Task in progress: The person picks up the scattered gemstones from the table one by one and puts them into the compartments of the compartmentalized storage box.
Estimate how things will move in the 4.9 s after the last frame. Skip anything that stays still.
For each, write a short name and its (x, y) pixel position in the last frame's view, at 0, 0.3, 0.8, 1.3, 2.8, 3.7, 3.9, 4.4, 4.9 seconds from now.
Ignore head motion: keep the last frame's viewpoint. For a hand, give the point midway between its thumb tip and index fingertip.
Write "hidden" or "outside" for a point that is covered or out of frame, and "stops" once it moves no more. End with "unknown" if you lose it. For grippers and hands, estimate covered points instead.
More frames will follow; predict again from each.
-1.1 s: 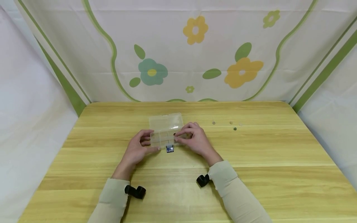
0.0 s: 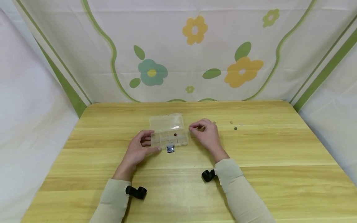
pale pink gemstone: hidden hidden hidden hidden (213, 125) (212, 124) (212, 124) (208, 123) (200, 124)
right hand: (190, 128) (203, 122) (211, 120) (215, 121) (215, 123) (214, 122) (214, 123) (210, 122) (201, 123)

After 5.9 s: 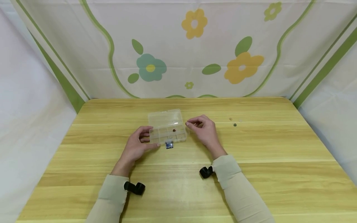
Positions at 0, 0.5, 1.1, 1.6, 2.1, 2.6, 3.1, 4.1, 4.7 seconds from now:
pale pink gemstone: (186, 123) (184, 124) (179, 125) (173, 127) (168, 130) (166, 132) stops
right hand: (187, 123) (184, 124) (179, 126) (174, 128) (168, 130) (165, 132) (164, 132) (166, 130) (178, 122)

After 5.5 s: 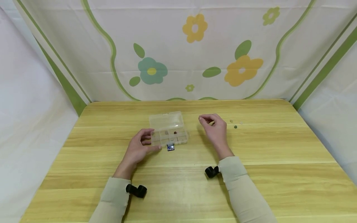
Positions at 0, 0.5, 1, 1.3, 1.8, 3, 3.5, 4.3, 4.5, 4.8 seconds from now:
whitish gemstone: (242, 123) hidden hidden hidden hidden (240, 123) (240, 123) (231, 119) (227, 118) (220, 118)
right hand: (200, 118) (214, 116) (231, 116) (240, 117) (245, 121) (243, 122) (244, 122) (235, 116) (230, 116) (223, 117)

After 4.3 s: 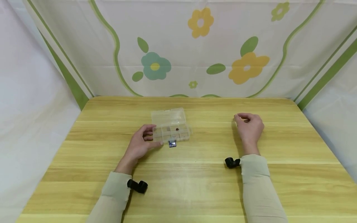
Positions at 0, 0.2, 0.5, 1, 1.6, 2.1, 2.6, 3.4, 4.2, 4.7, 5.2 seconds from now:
whitish gemstone: (235, 117) (230, 116) (223, 116) (214, 119) (203, 121) (197, 124) (191, 126) (177, 131) (170, 135) stops
right hand: (238, 115) (233, 115) (226, 115) (215, 118) (204, 121) (198, 123) (192, 126) (176, 132) (170, 137) stops

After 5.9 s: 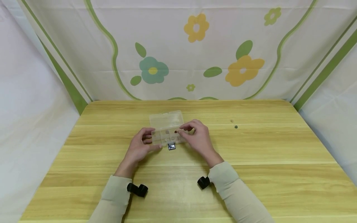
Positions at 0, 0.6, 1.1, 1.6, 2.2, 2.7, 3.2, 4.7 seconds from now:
right hand: (179, 131) (198, 125) (208, 124) (220, 121) (235, 120) (237, 123) stops

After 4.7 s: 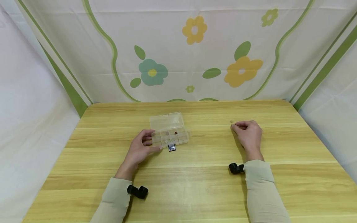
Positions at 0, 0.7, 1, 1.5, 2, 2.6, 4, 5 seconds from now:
dark green gemstone: (232, 126) (227, 125) (224, 125) (217, 125) (211, 126) (205, 127) (196, 128) (187, 128)
right hand: (235, 126) (230, 125) (227, 124) (220, 125) (213, 126) (207, 127) (197, 128) (188, 129)

